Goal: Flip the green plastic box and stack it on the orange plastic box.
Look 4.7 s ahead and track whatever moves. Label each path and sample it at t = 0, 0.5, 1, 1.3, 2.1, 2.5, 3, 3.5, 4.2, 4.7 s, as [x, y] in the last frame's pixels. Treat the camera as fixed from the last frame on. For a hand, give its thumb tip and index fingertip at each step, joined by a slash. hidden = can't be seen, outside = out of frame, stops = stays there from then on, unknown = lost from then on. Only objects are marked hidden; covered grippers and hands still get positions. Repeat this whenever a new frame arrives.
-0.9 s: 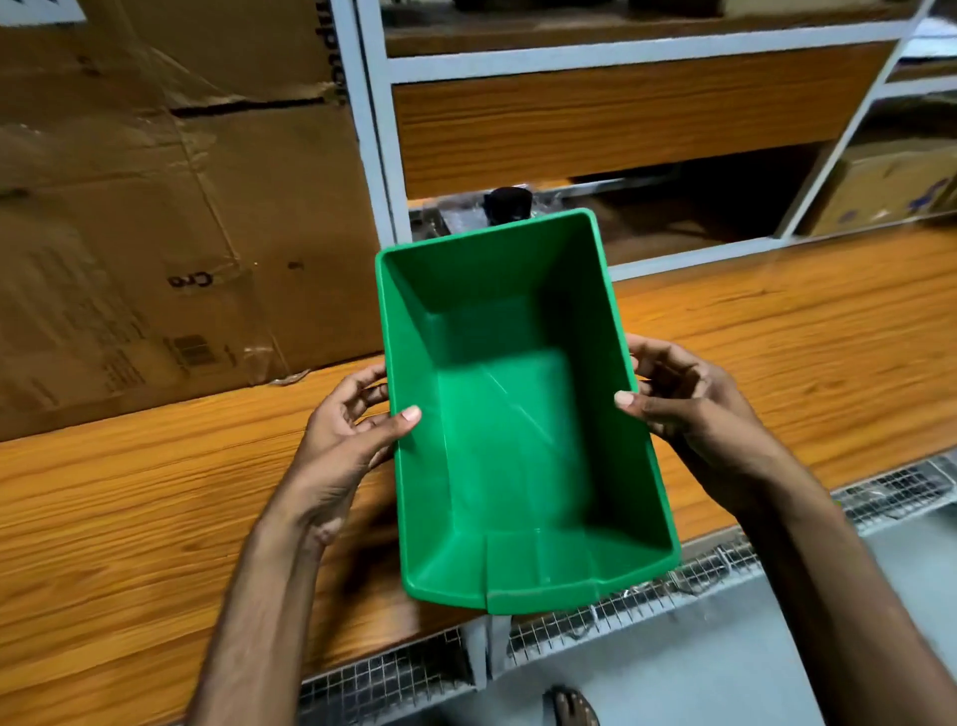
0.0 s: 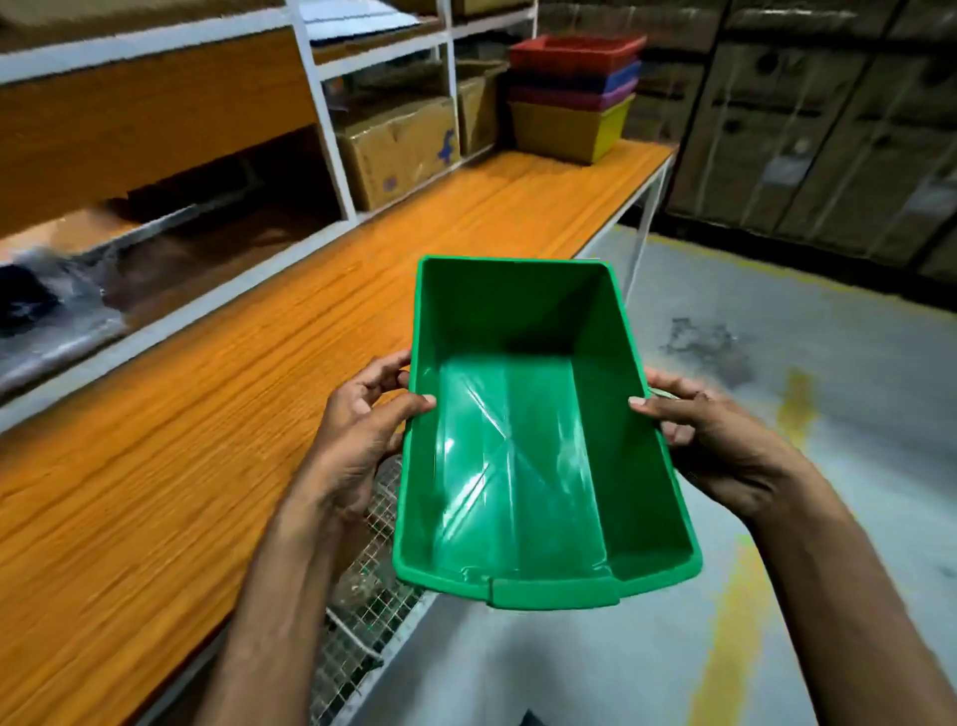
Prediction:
green plastic box: [534, 434] [686, 325] [744, 251] [777, 196] [757, 78] [738, 59] [741, 47] [742, 54] [755, 68] [757, 36]
left hand: [426, 406]/[426, 354] [614, 290]/[617, 261] [695, 202]/[698, 195] [731, 166]/[731, 148] [723, 79]/[706, 60] [705, 66]/[691, 48] [709, 62]/[698, 47] [725, 41]/[723, 21] [739, 26]/[737, 13] [731, 53]/[721, 41]
right hand: [629, 410]/[618, 381] [770, 321]/[774, 294] [812, 247]/[803, 239] [835, 193]/[837, 177] [796, 81]/[802, 56] [770, 53]/[769, 32] [762, 32]/[756, 14] [762, 31]/[766, 4] [756, 48]/[756, 36] [784, 34]/[789, 20]

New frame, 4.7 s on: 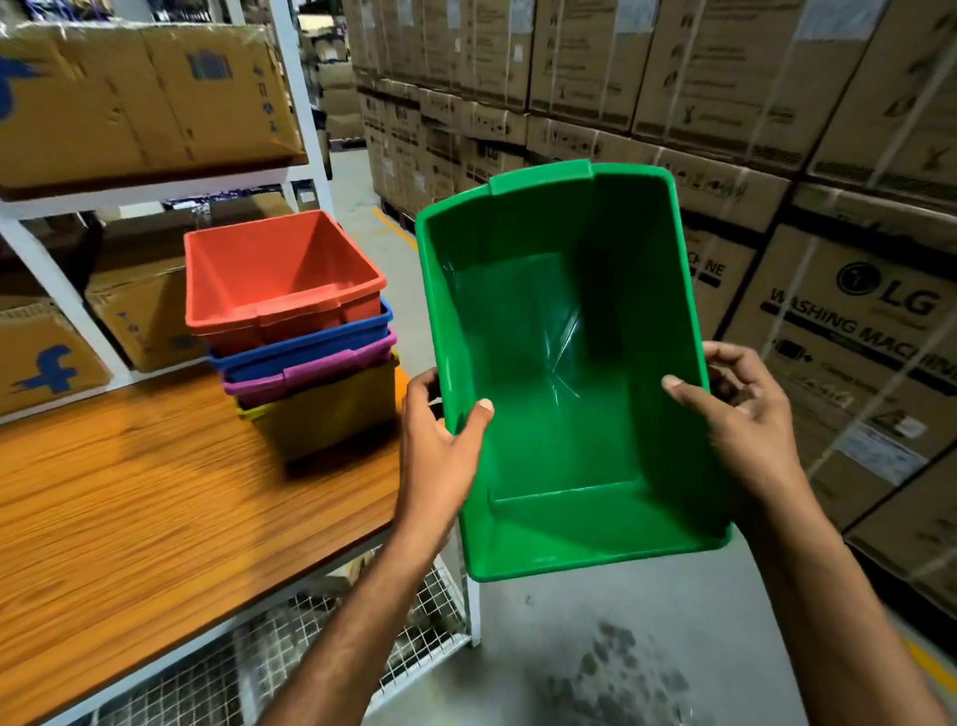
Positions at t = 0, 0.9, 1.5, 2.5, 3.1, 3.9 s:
green plastic box: [573, 374] [282, 191] [219, 133] [275, 245] stops
left hand: [487, 400]/[452, 368] [122, 265]/[89, 204] [63, 139]/[59, 108] [176, 242]/[178, 241] [179, 254]/[185, 255] [161, 261]/[166, 254]
right hand: [666, 384]/[686, 353] [437, 268]/[436, 195] [333, 135]/[313, 98] [342, 212]/[335, 209] [343, 223]/[336, 227] [353, 223]/[353, 218]

